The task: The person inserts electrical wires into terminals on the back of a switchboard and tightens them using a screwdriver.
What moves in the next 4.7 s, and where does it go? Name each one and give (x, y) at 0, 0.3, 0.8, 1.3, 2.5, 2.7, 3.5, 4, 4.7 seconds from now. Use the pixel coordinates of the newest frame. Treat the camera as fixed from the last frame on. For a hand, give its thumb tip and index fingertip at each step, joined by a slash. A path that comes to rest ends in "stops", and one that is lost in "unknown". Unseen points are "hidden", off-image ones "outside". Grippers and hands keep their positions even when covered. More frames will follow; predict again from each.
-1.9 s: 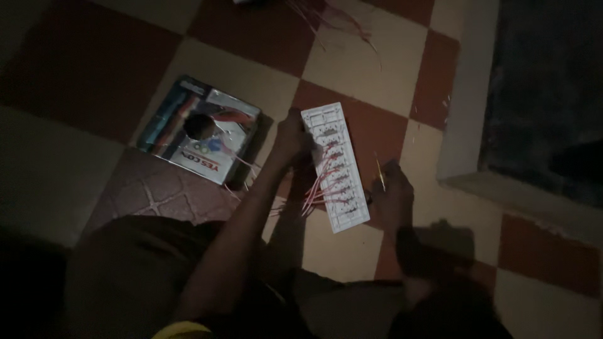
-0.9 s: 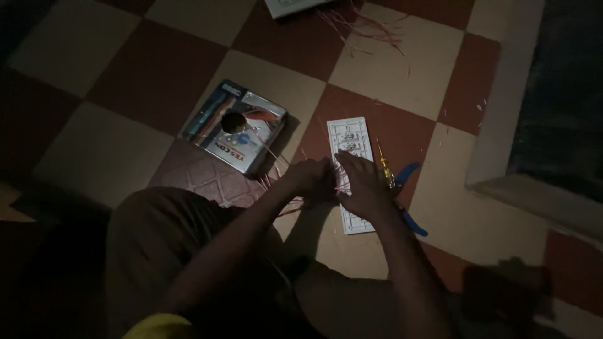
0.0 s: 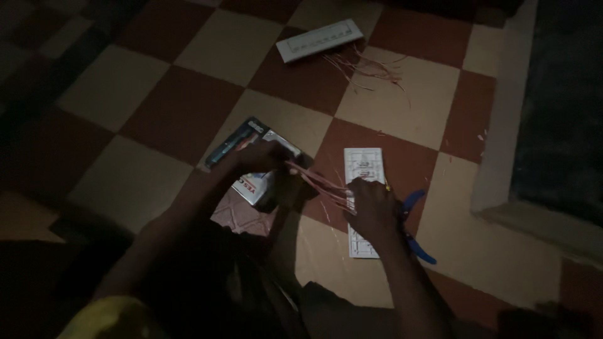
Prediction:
blue-handled wire stripper: (413, 221) (410, 223) (407, 226) (421, 221) (388, 212) (305, 203) (288, 186) (279, 179) (282, 168)
bunch of red wires: (318, 184) (324, 181) (323, 173) (320, 173) (314, 171) (309, 164) (298, 171) (300, 177) (298, 164)
left hand: (292, 168)/(289, 167) (287, 167)/(294, 168) (298, 160)/(297, 159) (305, 158)/(301, 158) (308, 154)/(300, 157) (306, 157)/(299, 158) (305, 159)/(302, 154) (285, 160)/(286, 146) (281, 163)/(283, 158)
right hand: (346, 213)/(349, 183) (384, 194)/(395, 181) (396, 230)/(420, 224) (417, 231)/(437, 224) (359, 210)/(367, 189) (303, 197)/(307, 183) (282, 197)/(301, 181) (285, 180)/(289, 170) (286, 171)/(294, 157)

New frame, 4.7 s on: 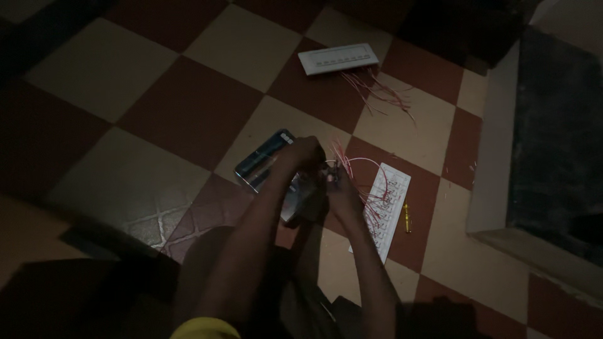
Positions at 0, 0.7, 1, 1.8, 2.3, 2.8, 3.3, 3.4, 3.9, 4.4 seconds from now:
blue-handled wire stripper: (335, 173) (340, 165) (354, 170) (425, 200) (432, 197) (433, 197) (448, 188) (451, 185) (463, 192) (461, 210)
short red wire piece: hidden (330, 159) (348, 154) (420, 185) (423, 184) (421, 181) (414, 171) (408, 166) (411, 167) (418, 178)
left hand: (317, 167)/(317, 161) (321, 161)/(320, 155) (344, 159)/(337, 155) (417, 188)/(413, 188) (424, 184)/(414, 183) (433, 192)/(422, 179) (426, 176)/(408, 170) (423, 171)/(402, 167) (411, 166)/(412, 169) (416, 178)/(419, 176)
right hand: (329, 176)/(335, 162) (332, 176)/(336, 169) (346, 172)/(346, 163) (420, 202)/(419, 191) (420, 201)/(419, 191) (420, 207)/(419, 193) (438, 183)/(425, 183) (456, 175)/(426, 174) (488, 177)/(447, 176) (452, 209)/(459, 221)

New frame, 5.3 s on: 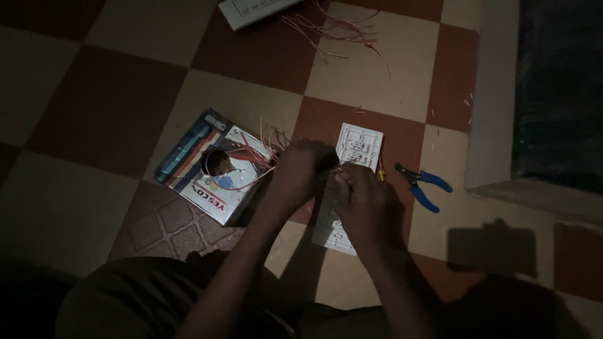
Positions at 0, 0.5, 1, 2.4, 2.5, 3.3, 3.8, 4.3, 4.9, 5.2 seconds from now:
white switchboard with exposed terminals: (345, 188) (345, 188) (345, 188) (345, 188) (345, 188) (345, 188) (345, 188) (344, 191) (337, 207) (334, 219)
yellow screwdriver: (381, 170) (381, 170) (381, 170) (381, 170) (381, 170) (381, 170) (381, 170) (381, 170) (385, 182) (388, 142)
left hand: (333, 171)/(332, 162) (327, 167)/(330, 163) (325, 167)/(329, 163) (336, 170)/(331, 166) (337, 169)/(331, 168) (331, 168)/(334, 166) (336, 184)/(335, 177) (337, 168)/(333, 161) (341, 170)/(338, 168) (338, 169)/(339, 167)
right hand: (341, 178)/(347, 174) (344, 183)/(348, 178) (339, 182)/(348, 176) (346, 174)/(348, 174) (348, 176)/(348, 170) (351, 173)/(349, 170) (346, 178)/(352, 176) (344, 189)/(349, 167) (386, 188)/(397, 185) (397, 183)/(408, 176)

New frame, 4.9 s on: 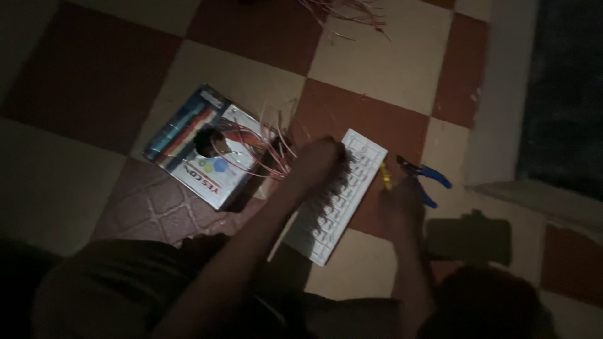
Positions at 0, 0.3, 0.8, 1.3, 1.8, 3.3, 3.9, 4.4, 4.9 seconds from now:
white switchboard with exposed terminals: (336, 197) (338, 211) stops
yellow screwdriver: (385, 175) (392, 135) (411, 103) (440, 149) (385, 155) (373, 162) (381, 159) stops
left hand: (342, 160)/(340, 158) (340, 159)/(340, 156) (352, 159)/(356, 156) (354, 169)/(356, 163) (353, 173)/(364, 165) (353, 168)/(353, 159) (348, 167)/(349, 161) stops
right hand: (386, 181)/(397, 179) (398, 176)/(409, 171) (421, 131)/(425, 111) (450, 138)/(456, 128) (403, 149)/(401, 134) (383, 155)/(385, 144) (389, 154)/(392, 142) stops

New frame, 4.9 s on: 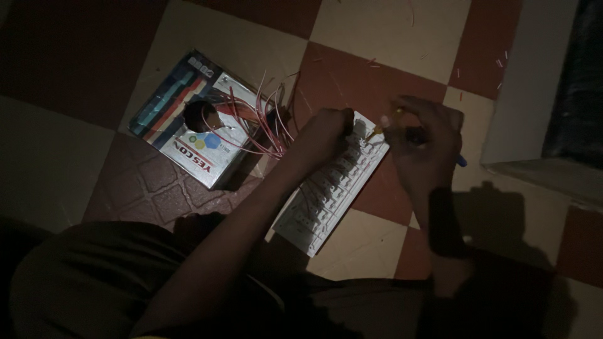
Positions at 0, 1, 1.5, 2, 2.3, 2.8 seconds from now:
left hand: (345, 136)/(345, 127) (343, 138)/(346, 125) (344, 139)/(348, 109) (364, 148)/(358, 123) (354, 142)/(351, 140) (355, 139)/(349, 138)
right hand: (388, 119)/(394, 104) (394, 121)/(393, 109) (382, 124)/(395, 111) (380, 126)/(397, 120) (379, 123)/(398, 119) (396, 120)/(408, 114)

